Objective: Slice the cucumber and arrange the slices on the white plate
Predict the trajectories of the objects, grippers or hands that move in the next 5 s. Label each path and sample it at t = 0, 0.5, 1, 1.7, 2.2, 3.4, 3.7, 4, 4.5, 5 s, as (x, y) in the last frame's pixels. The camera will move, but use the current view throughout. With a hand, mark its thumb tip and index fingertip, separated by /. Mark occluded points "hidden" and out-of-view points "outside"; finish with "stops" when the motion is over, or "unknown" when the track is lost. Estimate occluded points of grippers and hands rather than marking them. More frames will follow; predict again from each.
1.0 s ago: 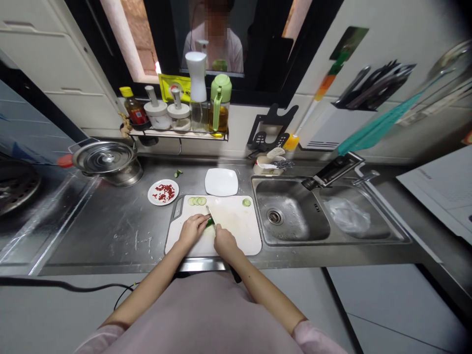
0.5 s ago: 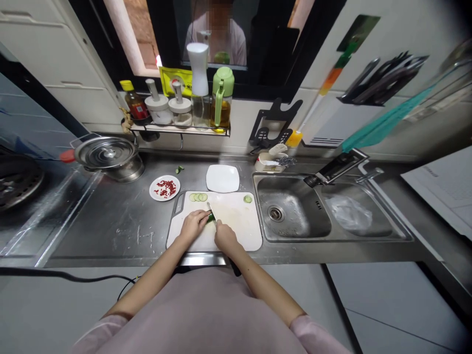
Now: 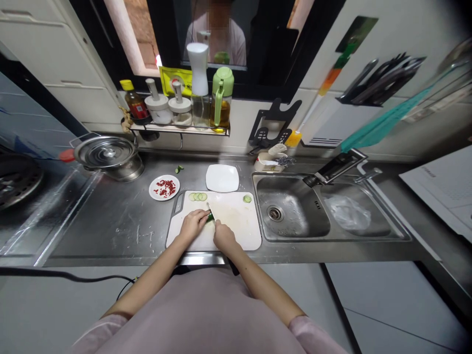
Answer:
kitchen knife with black handle: (214, 219) (214, 219) (221, 223) (232, 228) (237, 222) (239, 223) (240, 224) (240, 224) (242, 225) (244, 230)
thin cucumber slice: hidden hidden hidden (228, 217) (223, 214) (225, 204) (221, 200) (217, 198) (211, 198) (247, 199)
left hand: (207, 216)/(211, 214) (207, 216)/(211, 213) (207, 216)/(211, 213) (207, 215)/(209, 212) (210, 197)/(210, 196) (221, 202)/(219, 201) (218, 199)/(216, 198) (214, 196)/(213, 196) (211, 196)/(209, 194) (245, 198)/(247, 195)

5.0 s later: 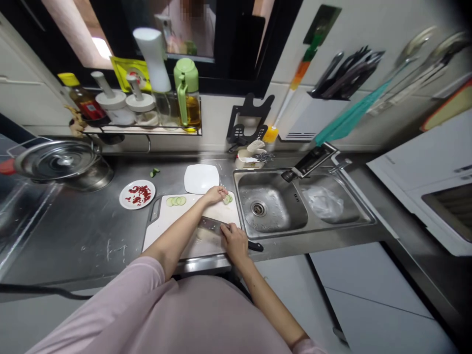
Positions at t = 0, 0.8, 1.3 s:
kitchen knife with black handle: (224, 231) (215, 224) (197, 227)
left hand: (225, 197)/(227, 195) (185, 203)/(186, 200) (184, 223)/(189, 218)
right hand: (226, 234)/(221, 226) (218, 230)/(217, 230) (200, 235)/(200, 234)

